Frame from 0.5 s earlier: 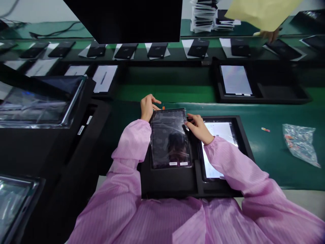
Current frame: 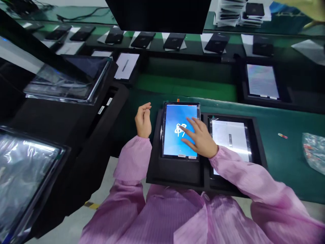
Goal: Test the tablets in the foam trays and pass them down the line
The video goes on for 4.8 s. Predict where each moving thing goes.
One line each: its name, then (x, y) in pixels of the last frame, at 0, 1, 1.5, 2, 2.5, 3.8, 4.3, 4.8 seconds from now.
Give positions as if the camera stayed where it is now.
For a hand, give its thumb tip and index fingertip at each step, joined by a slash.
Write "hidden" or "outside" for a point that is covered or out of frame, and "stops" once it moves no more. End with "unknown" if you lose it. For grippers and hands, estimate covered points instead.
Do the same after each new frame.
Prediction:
black tablet with screen film: (231, 144) (231, 144) (237, 155) (317, 171) outside (304, 181) (287, 179) (236, 136)
small orange SIM test card: (283, 136) (283, 134) (291, 134) outside hidden hidden hidden (234, 101)
left hand: (147, 109)/(151, 108) (228, 123)/(225, 123) (228, 122)/(227, 125) (319, 153)/outside outside outside (323, 162)/(305, 156) (221, 83)/(221, 85)
right hand: (180, 139)/(178, 127) (283, 139)/(278, 134) (286, 132)/(291, 136) outside unknown

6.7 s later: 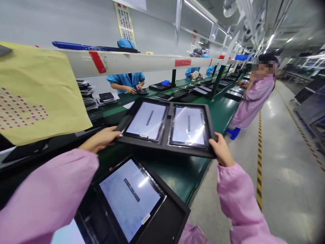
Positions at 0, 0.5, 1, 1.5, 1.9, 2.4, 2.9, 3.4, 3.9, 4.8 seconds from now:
black tablet with screen film: (131, 198) (131, 198) (131, 198) (134, 196) (135, 194) (129, 197) (132, 202) (131, 188) (127, 197) (127, 197)
black foam tray: (168, 126) (191, 143) (190, 147) (192, 142) (197, 146) (193, 144) stops
black tablet with screen film: (147, 121) (178, 133) (176, 137) (179, 131) (185, 135) (185, 132) stops
black tablet with screen film: (189, 126) (204, 151) (204, 157) (202, 151) (209, 156) (202, 158) stops
small orange SIM test card: hidden hidden (107, 178) (106, 174) (109, 172) (104, 171) (110, 180) (109, 163) (111, 167) (111, 167)
right hand: (207, 139)/(209, 133) (216, 162)/(218, 161) (186, 161)/(187, 152) (196, 172)/(200, 171) (206, 181)/(210, 179) (185, 167)/(188, 159) (135, 187)/(142, 152) (131, 162)/(134, 148) (123, 175)/(133, 148) (129, 173)/(127, 165)

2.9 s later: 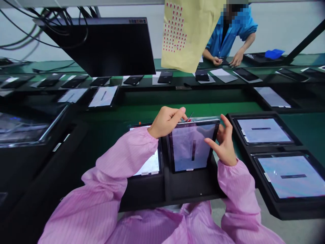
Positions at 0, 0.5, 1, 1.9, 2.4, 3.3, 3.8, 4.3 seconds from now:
black tablet with screen film: (193, 145) (187, 138) (183, 141) stops
small orange SIM test card: (140, 123) (140, 123) (140, 123) (140, 123) (140, 123) (137, 122) (147, 110) (215, 133)
small orange SIM test card: (189, 120) (181, 110) (180, 115) stops
left hand: (186, 108)/(187, 122) (176, 98)/(179, 110) (126, 129)/(133, 126) (127, 136)/(132, 130) (132, 137)/(137, 132) (136, 183)/(115, 157) (137, 181)/(115, 156) (177, 167)/(166, 142)
right hand: (204, 138)/(220, 116) (198, 120)/(203, 110) (187, 125)/(201, 111) (190, 127)/(190, 121) (188, 128)/(188, 122) (133, 124)/(140, 124) (149, 109)/(152, 109) (203, 118)/(205, 117)

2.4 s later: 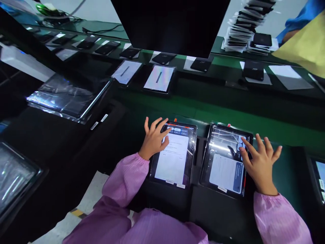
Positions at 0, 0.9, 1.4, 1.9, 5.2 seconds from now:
black foam tray: (143, 77) (143, 77) (143, 77) (143, 77) (198, 179)
black tablet with screen film: (126, 72) (126, 72) (126, 72) (126, 72) (165, 157)
black tablet with screen film: (159, 78) (159, 78) (159, 78) (159, 78) (232, 187)
small orange SIM test card: (175, 120) (176, 118) (192, 108) (274, 170) (274, 170)
small orange SIM test card: (229, 125) (229, 125) (229, 125) (229, 125) (270, 165)
left hand: (167, 136)/(172, 131) (158, 183)/(145, 152) (160, 182)/(146, 153) (208, 189)/(213, 163) (191, 202)/(200, 186)
right hand: (240, 149)/(240, 139) (171, 120)/(177, 122) (195, 108)/(198, 108) (266, 142)/(266, 140) (273, 162)/(275, 162)

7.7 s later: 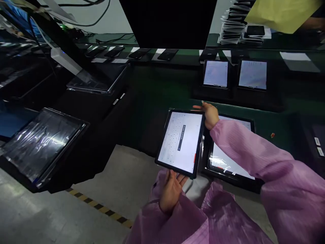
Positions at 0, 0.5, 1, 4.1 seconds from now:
small orange SIM test card: (203, 103) (260, 143) (259, 170) (250, 180)
left hand: (171, 166)/(183, 159) (198, 148)/(199, 139) (192, 155)/(197, 145) (172, 171)/(180, 161)
right hand: (203, 100)/(203, 105) (268, 140)/(267, 141) (266, 171)/(261, 170) (255, 178)/(246, 171)

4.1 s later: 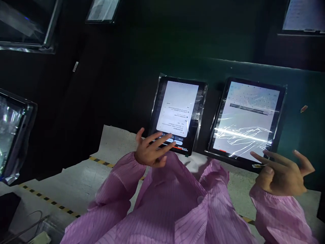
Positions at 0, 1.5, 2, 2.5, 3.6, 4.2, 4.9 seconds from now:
black tablet with screen film: (178, 114) (170, 101) (165, 105) (158, 107) (167, 111) (176, 121) (176, 121)
black tablet with screen film: (247, 122) (247, 122) (247, 122) (247, 122) (247, 122) (247, 122) (278, 113)
small orange SIM test card: (304, 108) hidden hidden hidden hidden (310, 107) outside
small orange SIM test card: (257, 165) hidden (196, 79) (167, 89) hidden (177, 76) (177, 76)
left hand: (165, 155)/(175, 144) (160, 55)/(177, 65) (175, 56)/(162, 54) (147, 54)/(141, 57) (154, 56)/(150, 56) (229, 32)/(224, 42) outside

